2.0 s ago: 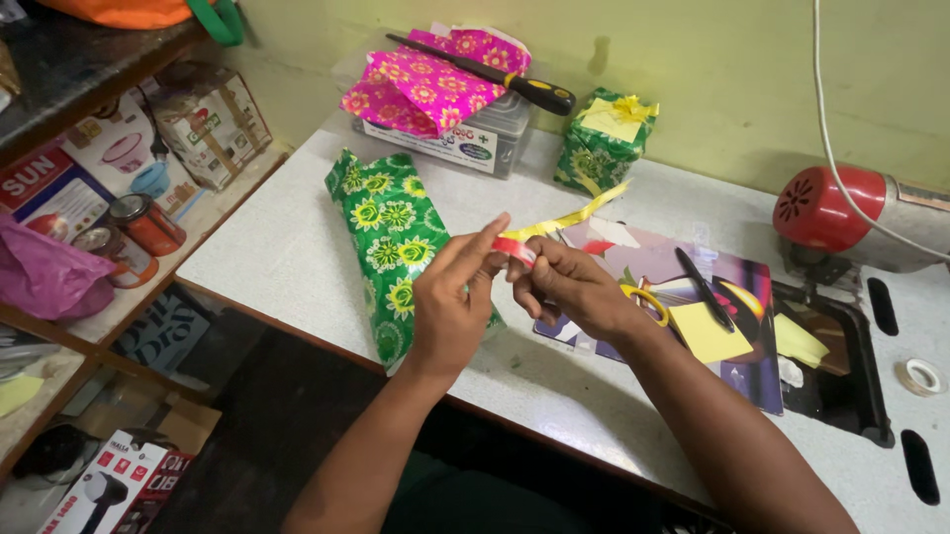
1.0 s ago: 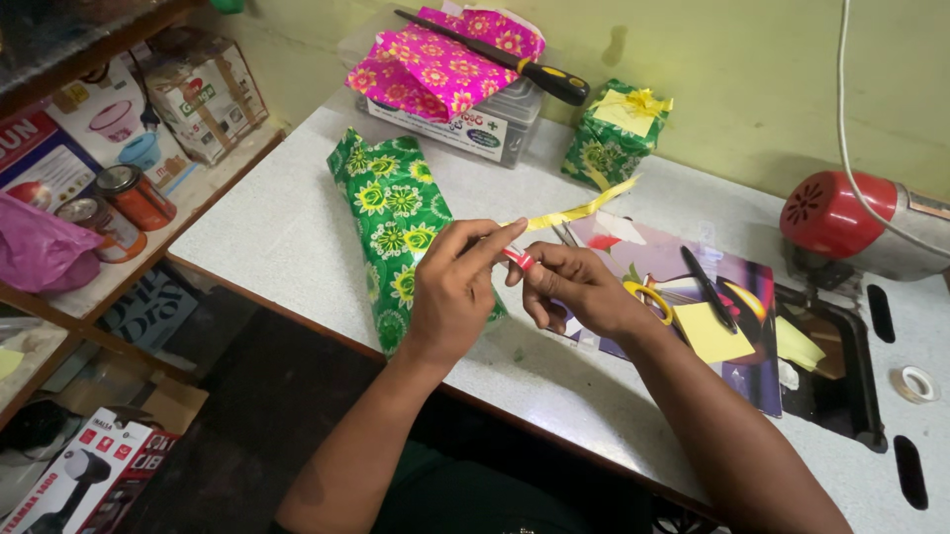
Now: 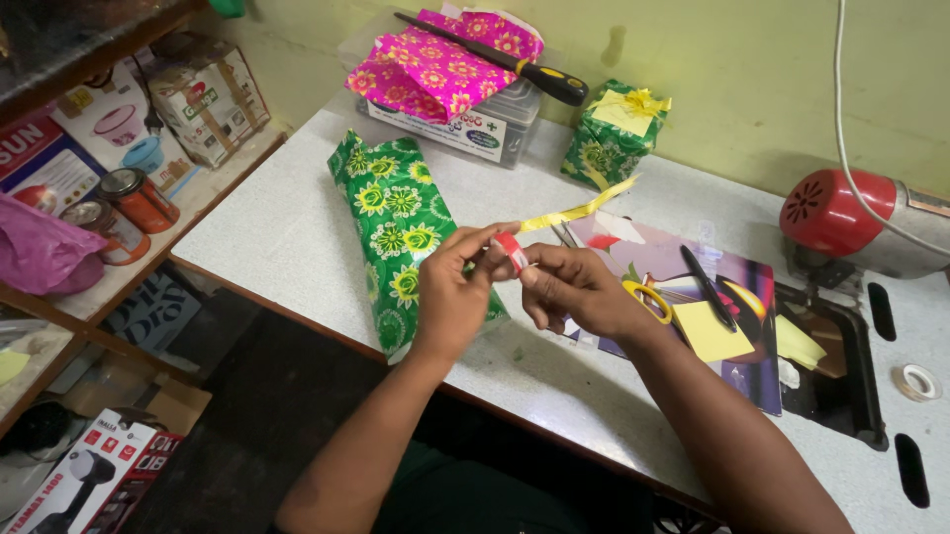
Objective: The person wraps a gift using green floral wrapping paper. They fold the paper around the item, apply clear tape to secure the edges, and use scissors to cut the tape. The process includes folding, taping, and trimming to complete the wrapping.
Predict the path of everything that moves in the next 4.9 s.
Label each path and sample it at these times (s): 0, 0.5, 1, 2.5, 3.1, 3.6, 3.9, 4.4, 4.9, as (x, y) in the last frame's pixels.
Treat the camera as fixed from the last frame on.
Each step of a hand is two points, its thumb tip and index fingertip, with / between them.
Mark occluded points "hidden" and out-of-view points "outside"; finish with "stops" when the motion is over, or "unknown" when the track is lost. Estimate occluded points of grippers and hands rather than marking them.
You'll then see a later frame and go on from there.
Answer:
red tape roll: (511, 252) (513, 249) (517, 255) (513, 260) (525, 230) (528, 260) (523, 267) (524, 261) (529, 272)
left hand: (508, 245)/(513, 223) (505, 248)/(499, 204) (491, 263)/(517, 216) (502, 267)/(515, 222) (507, 248)/(513, 219) (499, 260)/(526, 233) (503, 263)/(530, 240) (499, 260)/(524, 236) (499, 273)/(527, 252)
right hand: (530, 271)/(508, 283) (530, 267)/(511, 283) (530, 263)/(515, 286) (527, 273)/(504, 282) (533, 237)/(527, 259) (557, 231)/(541, 270) (537, 255)/(518, 287) (545, 273)/(517, 279) (542, 274)/(532, 296)

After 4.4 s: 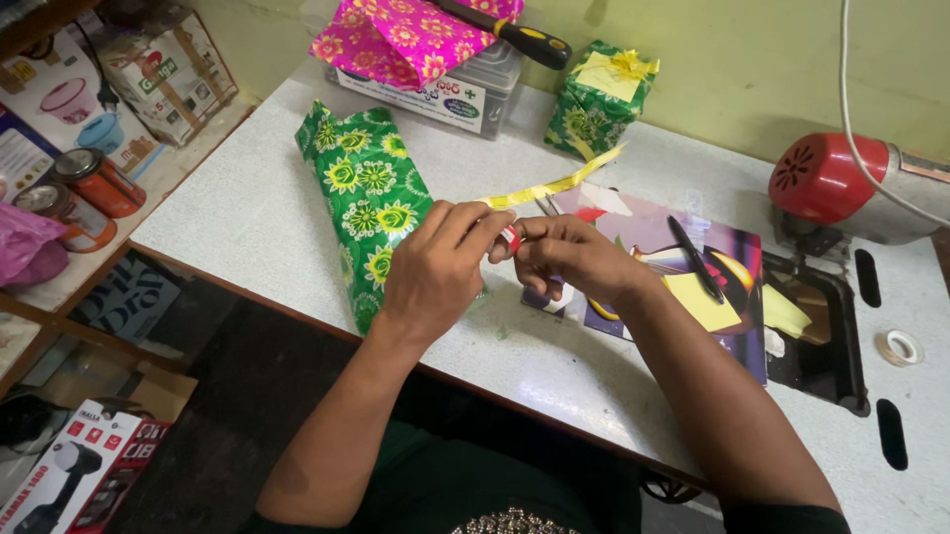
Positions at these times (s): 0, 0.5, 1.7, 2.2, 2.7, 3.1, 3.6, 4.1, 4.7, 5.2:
red tape roll: (508, 239) (514, 250) (510, 244) (507, 249) (497, 236) (519, 261) (508, 264) (503, 258) (511, 250) (502, 252)
left hand: (480, 239)/(506, 213) (481, 252)/(510, 230) (476, 247)/(503, 222) (478, 249)/(505, 225) (483, 241)/(478, 222) (505, 266)/(519, 266) (496, 265)/(502, 270) (503, 272)/(506, 268) (502, 243)/(513, 231) (489, 239)/(498, 233)
right hand: (530, 251)/(501, 258) (527, 252)/(518, 275) (524, 250)/(509, 271) (526, 251)/(513, 275) (524, 236)/(509, 247) (526, 242)/(517, 256) (525, 255)/(504, 249) (512, 246)/(503, 242) (516, 262)/(501, 269) (526, 265)/(507, 288)

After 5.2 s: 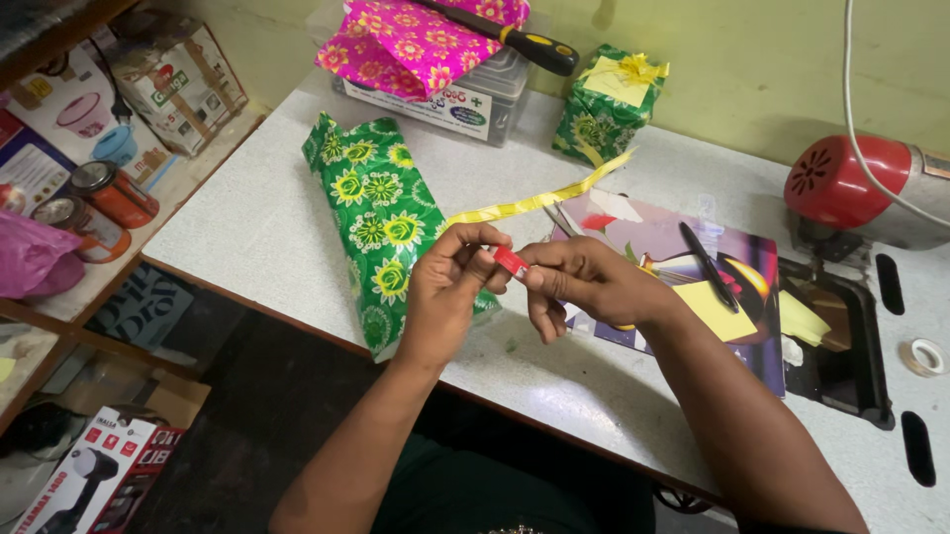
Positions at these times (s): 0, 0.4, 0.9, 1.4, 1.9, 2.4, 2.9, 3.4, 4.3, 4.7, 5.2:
red tape roll: (509, 261) (513, 263) (510, 258) (510, 259) (527, 269) (518, 270) (514, 265) (507, 254) (507, 256) (502, 257) (506, 266)
left hand: (496, 248)/(505, 242) (498, 249)/(506, 242) (500, 246)/(505, 237) (495, 249)/(506, 241) (498, 263)/(522, 250) (498, 256)/(513, 248) (498, 255)/(504, 252) (503, 254)/(513, 238) (496, 262)/(495, 235) stops

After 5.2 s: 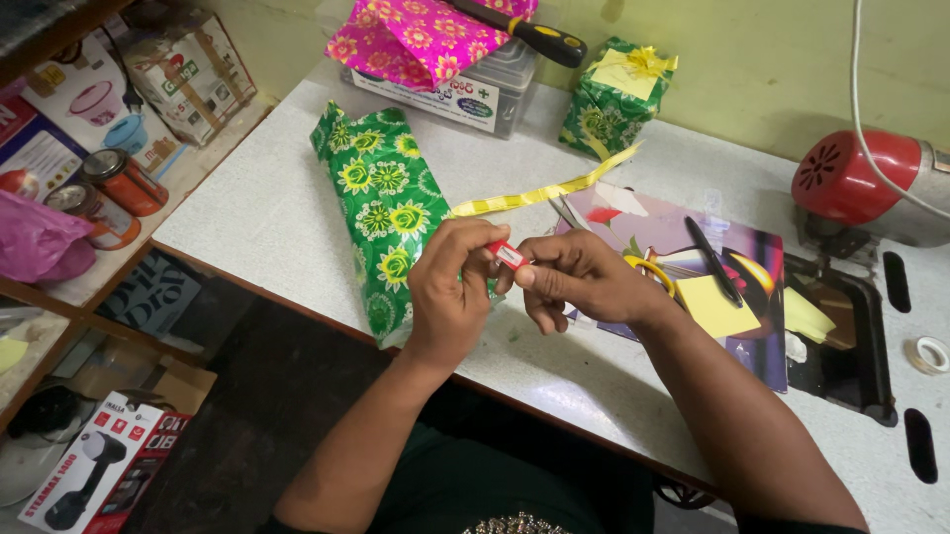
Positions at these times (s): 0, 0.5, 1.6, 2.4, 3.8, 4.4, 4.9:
left hand: (486, 244)/(503, 229) (498, 239)/(514, 228) (491, 243)/(506, 228) (493, 248)/(502, 218) (494, 248)/(506, 232) (478, 250)/(505, 234) (512, 239)/(516, 234)
right hand: (523, 272)/(505, 295) (534, 269)/(520, 280) (534, 277)/(505, 282) (529, 261)/(517, 283) (521, 294)/(517, 286) (528, 275)/(514, 284) (534, 242)/(534, 273)

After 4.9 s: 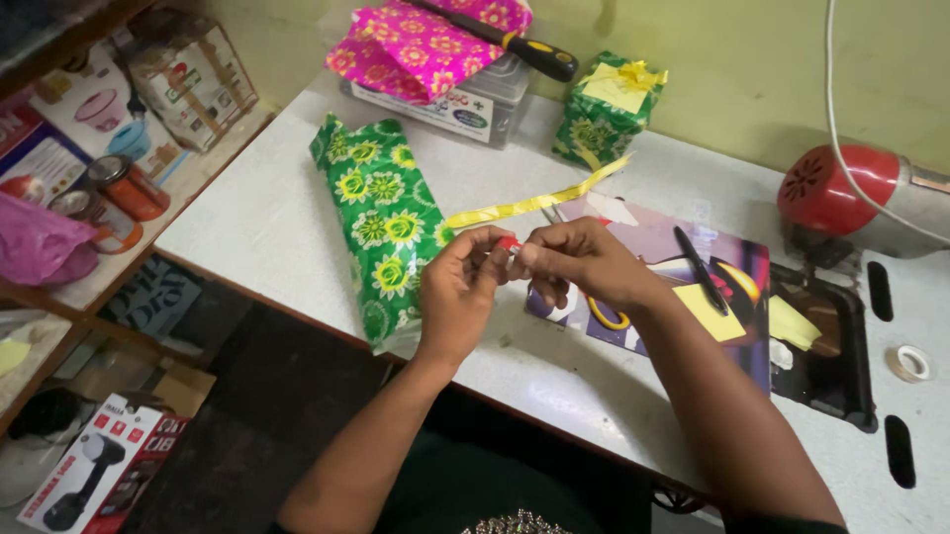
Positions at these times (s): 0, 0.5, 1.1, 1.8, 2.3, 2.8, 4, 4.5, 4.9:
red tape roll: (508, 249) (542, 261) (569, 269) stops
clear tape roll: (908, 363) (908, 363) (908, 363) (798, 308) (600, 310) (590, 316) (620, 314) (623, 314) (632, 313)
left hand: (508, 246)/(512, 241) (533, 254)/(539, 243) (566, 279)/(566, 235) (562, 261)/(554, 224) (572, 316)/(572, 280) (588, 334)/(580, 289) (575, 315)/(578, 309) (581, 325)/(587, 308) (591, 334)/(600, 301)
right hand: (529, 249)/(530, 280) (553, 275)/(541, 280) (635, 268)/(647, 243) (763, 311)/(777, 287) (590, 278)/(577, 271) (586, 303)/(571, 290) (600, 305)/(585, 288) (592, 304)/(581, 293) (602, 304)/(584, 289)

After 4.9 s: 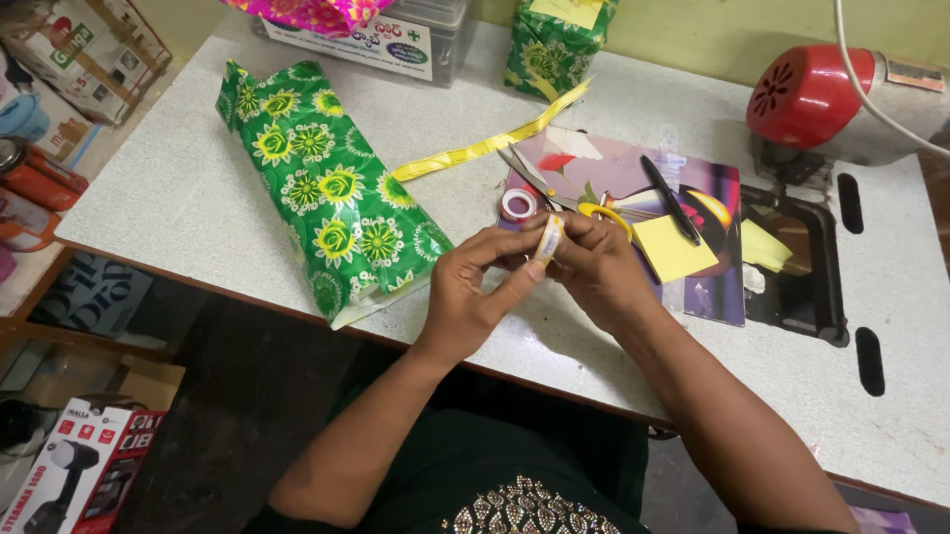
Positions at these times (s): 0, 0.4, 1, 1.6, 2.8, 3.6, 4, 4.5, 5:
clear tape roll: (549, 240) (549, 235) (544, 235) (542, 234) (526, 249) (529, 255) stops
left hand: (537, 270)/(544, 232) (540, 265)/(544, 225) (534, 258)/(536, 243) (532, 257)/(535, 239) (497, 236)/(536, 202) (502, 252)/(545, 232) (498, 249)/(536, 226) (501, 256)/(540, 231) (497, 246)/(529, 227)
right hand: (551, 237)/(532, 223) (548, 236)/(526, 230) (543, 232)/(525, 226) (545, 230)/(526, 226) (530, 256)/(519, 276) (551, 254)/(531, 278) (542, 263)/(531, 278) (549, 254)/(538, 276) (552, 262)/(531, 279)

